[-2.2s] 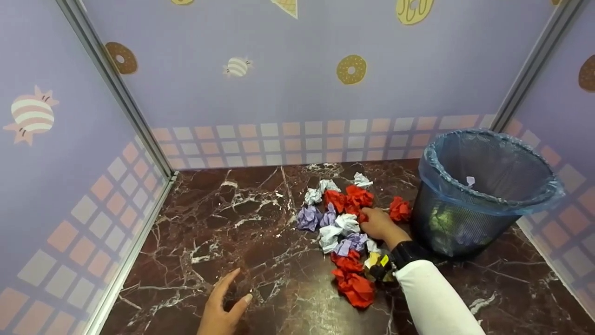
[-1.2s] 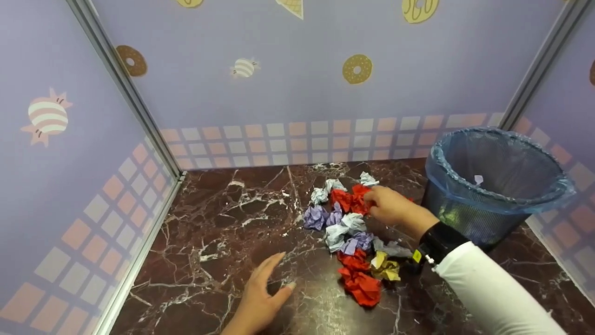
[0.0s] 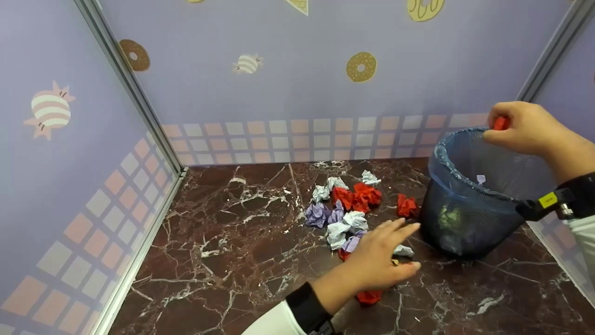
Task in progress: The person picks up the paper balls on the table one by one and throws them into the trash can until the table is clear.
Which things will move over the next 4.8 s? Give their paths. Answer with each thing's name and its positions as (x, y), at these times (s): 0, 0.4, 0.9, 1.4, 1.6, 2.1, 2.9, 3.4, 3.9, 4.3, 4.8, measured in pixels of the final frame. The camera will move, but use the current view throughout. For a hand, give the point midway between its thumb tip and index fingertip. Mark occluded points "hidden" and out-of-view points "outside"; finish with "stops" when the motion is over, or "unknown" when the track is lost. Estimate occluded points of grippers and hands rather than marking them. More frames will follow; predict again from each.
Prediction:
small red paper ball: (500, 124) (520, 130) hidden hidden hidden hidden hidden hidden hidden hidden hidden
red paper ball: (406, 206) (406, 206) (406, 206) (406, 206) (406, 206) (406, 206) (391, 205) hidden hidden hidden (378, 193)
left hand: (416, 240) (437, 248) (424, 243) (381, 239) (357, 242) (299, 258) (256, 276) (254, 279) (255, 280) (259, 279) (288, 266)
right hand: (483, 129) (500, 131) (482, 122) (422, 118) (390, 123) (374, 163) (385, 205) (387, 213) (388, 213) (387, 215) (378, 196)

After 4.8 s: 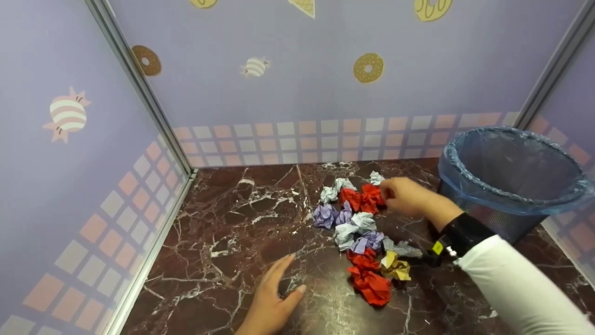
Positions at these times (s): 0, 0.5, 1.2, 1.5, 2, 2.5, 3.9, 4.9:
red paper ball: (386, 194) (432, 166) (513, 117) (524, 130) (520, 143) (495, 185) stops
left hand: (296, 266) (342, 240) (434, 225) (447, 232) (432, 227) (394, 224) (275, 269) (268, 275)

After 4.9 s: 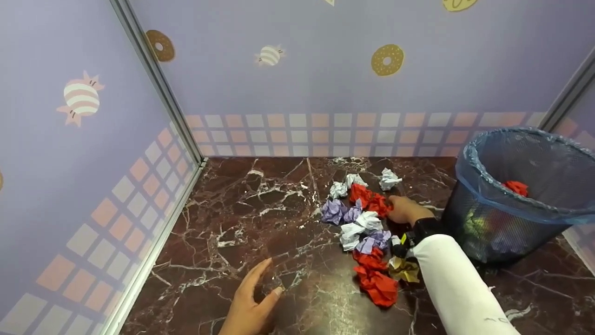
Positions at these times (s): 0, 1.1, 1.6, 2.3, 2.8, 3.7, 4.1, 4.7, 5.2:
red paper ball: (389, 204) (398, 199) (387, 172) (430, 130) (506, 120) (553, 142) (543, 151) hidden hidden
left hand: (273, 268) (273, 271) (282, 266) (323, 256) (356, 260) (355, 272) (349, 271) (325, 268) (295, 259)
right hand: (384, 203) (395, 199) (384, 172) (422, 132) (491, 121) (535, 143) (529, 147) (498, 142) (404, 177)

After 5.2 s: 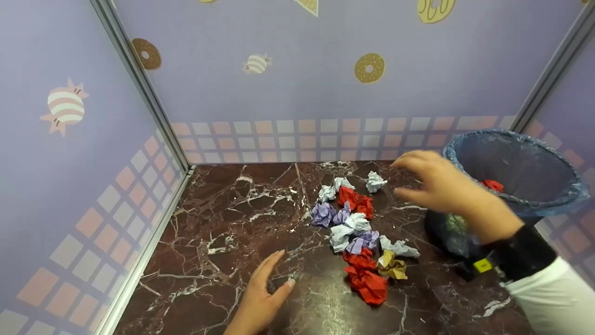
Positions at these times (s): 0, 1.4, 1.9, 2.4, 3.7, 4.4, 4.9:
large red paper ball: (370, 288) (355, 278) (352, 271) (353, 268) (356, 253) (391, 194) (455, 135)
left hand: (287, 261) (261, 267) (259, 268) (259, 269) (284, 266) (331, 270) (363, 266)
right hand: (389, 177) (355, 281) (348, 277) (353, 275) (356, 258) (385, 205) (446, 146)

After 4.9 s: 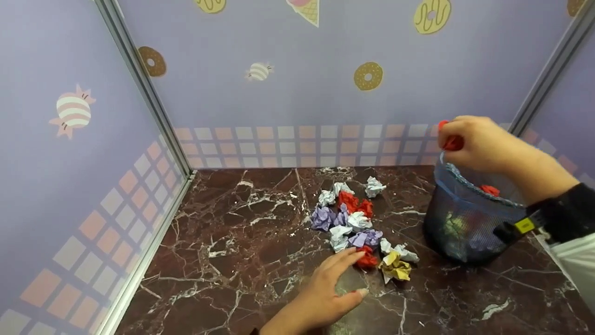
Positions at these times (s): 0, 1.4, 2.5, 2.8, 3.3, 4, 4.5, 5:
large red paper ball: (451, 140) (514, 152) (492, 179) (486, 185) stops
yellow paper ball: (395, 268) (395, 268) (395, 268) (395, 268) (389, 261) (379, 274) (378, 271) (382, 268)
left hand: (363, 268) (399, 273) (322, 244) (292, 240) (266, 247) (256, 250) unknown
right hand: (442, 151) (494, 139) (406, 172) (388, 210) (378, 255) (372, 275) (375, 272) (381, 268)

